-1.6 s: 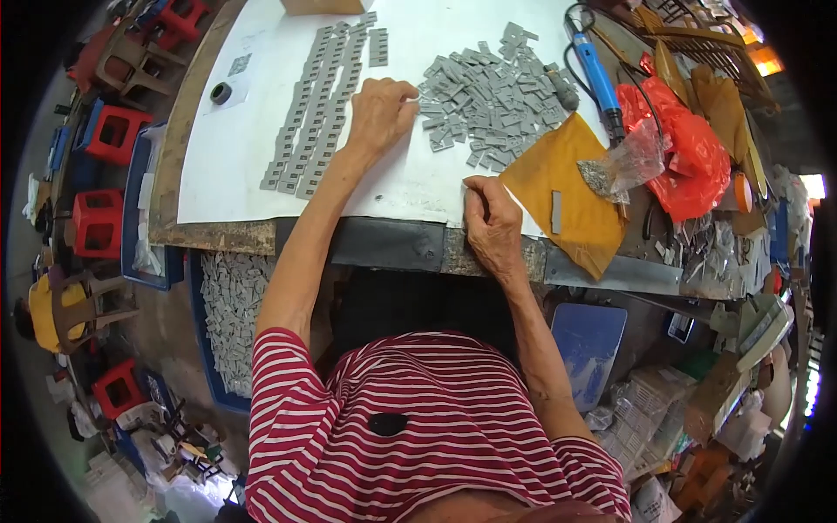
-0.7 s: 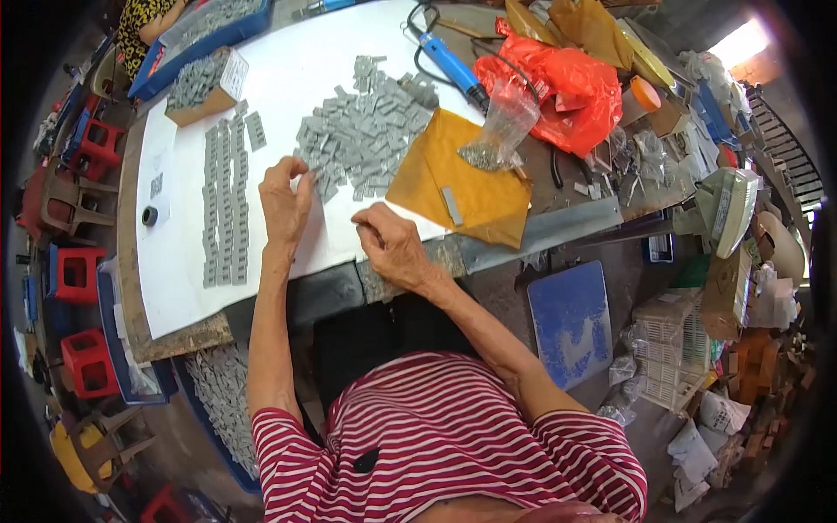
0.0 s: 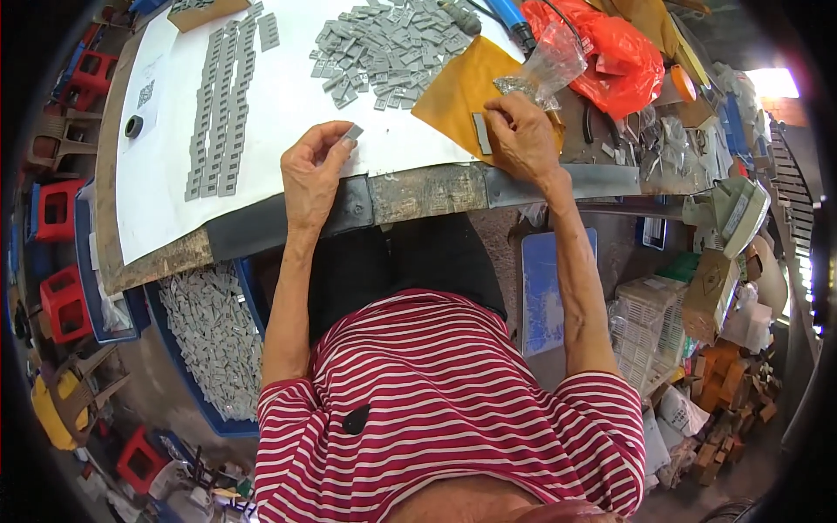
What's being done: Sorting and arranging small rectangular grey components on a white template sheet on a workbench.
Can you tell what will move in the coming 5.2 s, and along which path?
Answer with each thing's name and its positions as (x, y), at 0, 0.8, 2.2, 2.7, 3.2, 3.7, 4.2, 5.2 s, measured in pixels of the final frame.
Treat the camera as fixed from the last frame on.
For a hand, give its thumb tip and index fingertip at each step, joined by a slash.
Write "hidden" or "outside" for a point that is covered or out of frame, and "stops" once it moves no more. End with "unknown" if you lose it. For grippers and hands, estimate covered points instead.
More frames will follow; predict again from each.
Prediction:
tiny metal clip: hidden hidden (384, 123) (357, 128) (363, 134) stops
left hand: (349, 142)/(350, 129) (354, 142)/(356, 131) (347, 134)/(349, 119) (351, 137)/(355, 121) (334, 128)/(336, 122) (338, 128)/(342, 129) (342, 134)/(347, 132) (346, 133)/(351, 125)
right hand: (497, 113)/(495, 109) (484, 115)/(484, 112) (389, 116)/(384, 124) (363, 121)/(361, 126) (369, 131)/(367, 129) stops

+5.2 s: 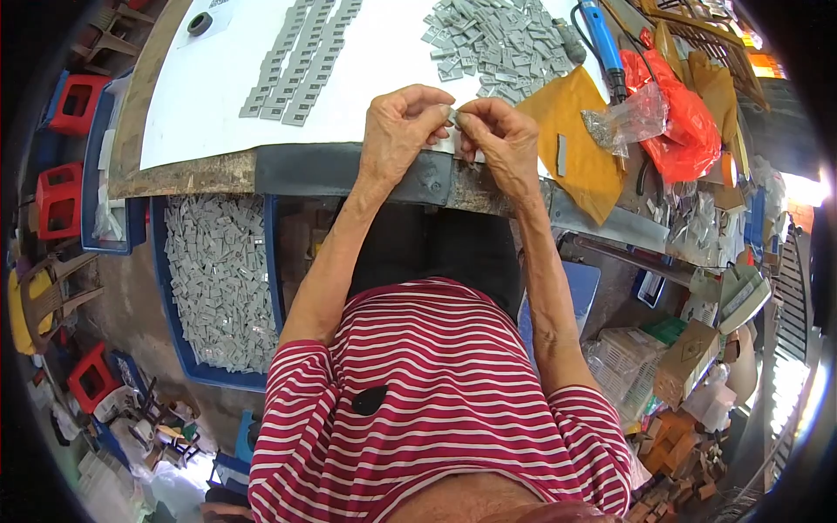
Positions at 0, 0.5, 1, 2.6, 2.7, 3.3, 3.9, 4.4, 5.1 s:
small grey rectangular plate: (452, 116) (450, 119) (460, 116) (394, 14) (394, 13) (387, 2) stops
small grey rectangular plate: hidden hidden hidden hidden hidden hidden (427, 19) (429, 27) (463, 131)
left hand: (446, 108)/(452, 102) (446, 112)/(450, 106) (451, 112)/(453, 107) (384, 18)/(381, 11) (385, 17)/(381, 11) (375, 6)/(376, 2) (417, 15)/(421, 10) (424, 28)/(422, 25) (452, 136)/(450, 125)
right hand: (463, 116)/(460, 116) (460, 116)/(458, 118) (471, 112)/(466, 111) (459, 123)/(456, 119) (458, 124)/(456, 119) (458, 129)/(456, 122) (459, 123)/(457, 119) (459, 125)/(456, 118) (571, 141)/(570, 136)

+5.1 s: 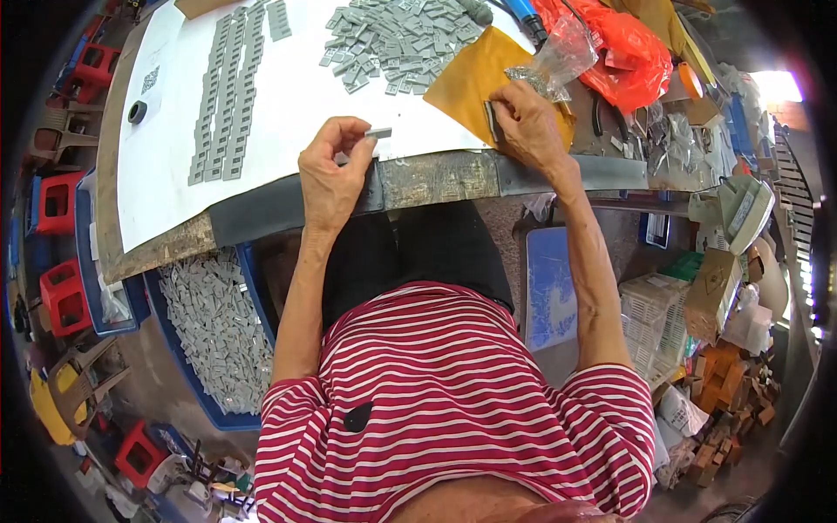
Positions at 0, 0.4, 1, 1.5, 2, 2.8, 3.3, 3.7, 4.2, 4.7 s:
small grey rectangular plate: (378, 133) (384, 136) (382, 138) (383, 137) (382, 130) (374, 126) (368, 133) (361, 127) (379, 135) (383, 143)
tiny metal clip: hidden hidden hidden hidden (456, 106) (388, 115) (389, 123) (390, 129) (387, 133) (390, 140)
left hand: (369, 142)/(365, 132) (375, 142)/(371, 132) (376, 144)/(372, 134) (375, 143)/(370, 133) (373, 138)/(373, 124) (371, 136)/(368, 119) (368, 130)/(369, 117) (366, 135)/(366, 112) (371, 139)/(377, 127) (370, 140)/(380, 134)
right hand: (500, 104)/(498, 100) (498, 102)/(496, 96) (498, 103)/(497, 97) (503, 99)/(506, 97) (466, 102)/(456, 106) (396, 113)/(395, 114) unknown

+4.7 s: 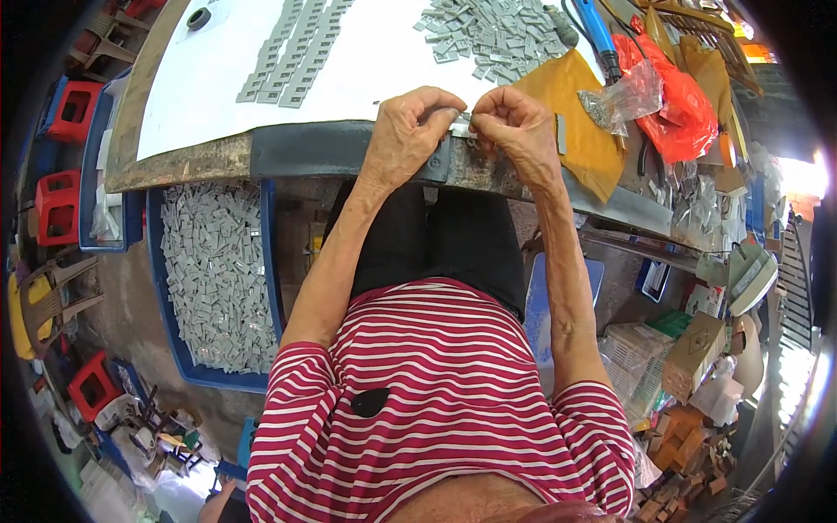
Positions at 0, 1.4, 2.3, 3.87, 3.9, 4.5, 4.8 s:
small grey rectangular plate: (462, 119) (454, 114) (466, 97) (380, 1) (380, 1) outside outside
tiny metal clip: (468, 119) (458, 111) (468, 98) hidden hidden hidden hidden
left hand: (452, 112)/(461, 109) (452, 111)/(460, 106) (457, 105)/(455, 90) (371, 8)/(371, 2) (371, 8)/(371, 1) (368, 1)/outside outside
right hand: (476, 118)/(475, 113) (464, 114)/(463, 116) (496, 98)/(483, 99) unknown

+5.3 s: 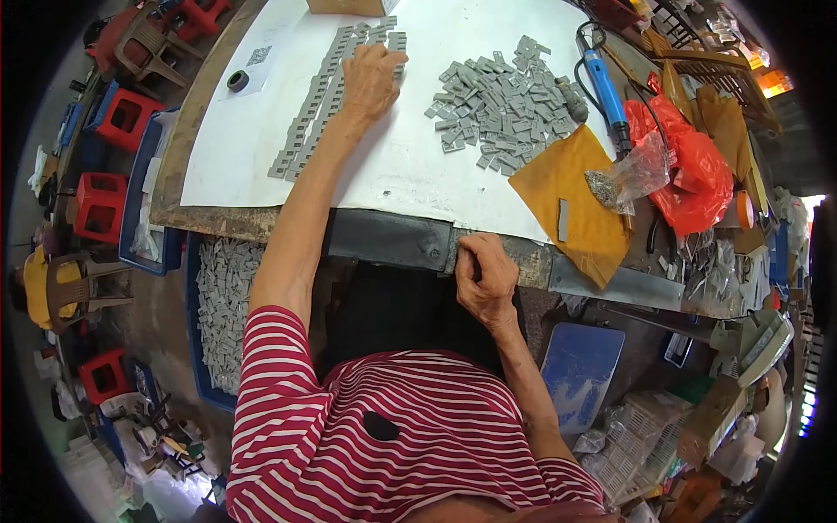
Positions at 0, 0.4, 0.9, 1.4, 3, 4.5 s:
small grey rectangular plate: hidden (433, 97) (433, 103) (430, 123) (436, 201) (431, 193)
left hand: (388, 78)/(405, 63) (422, 102)/(430, 92) (422, 109)/(423, 104) (427, 132)/(427, 121) (435, 207)/(436, 197) (431, 200)/(436, 185)
right hand: (467, 250)/(466, 241) (467, 249)/(466, 240) (466, 247)/(465, 240) (478, 269)/(479, 265) (571, 199)/(571, 194) (547, 201)/(537, 205)

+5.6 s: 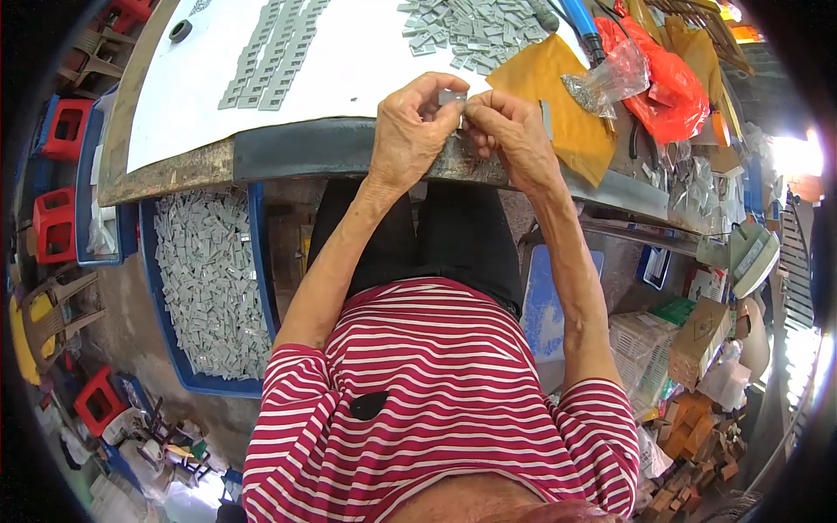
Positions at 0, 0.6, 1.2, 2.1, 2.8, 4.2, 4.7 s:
small grey rectangular plate: (452, 98) (445, 91) (462, 104) (457, 110) (463, 109) (363, 17) (354, 16)
left hand: (460, 104)/(463, 92) (440, 92)/(450, 82) (449, 107)/(453, 96) (452, 109)/(458, 97) (459, 113)/(463, 101) (358, 20)/(354, 14) (345, 22)/(344, 15)
right hand: (470, 105)/(468, 118) (481, 102)/(477, 109) (476, 104)/(473, 108) (472, 108)/(471, 107) (476, 106)/(471, 106) (468, 145)/(468, 133) (463, 149)/(462, 134)

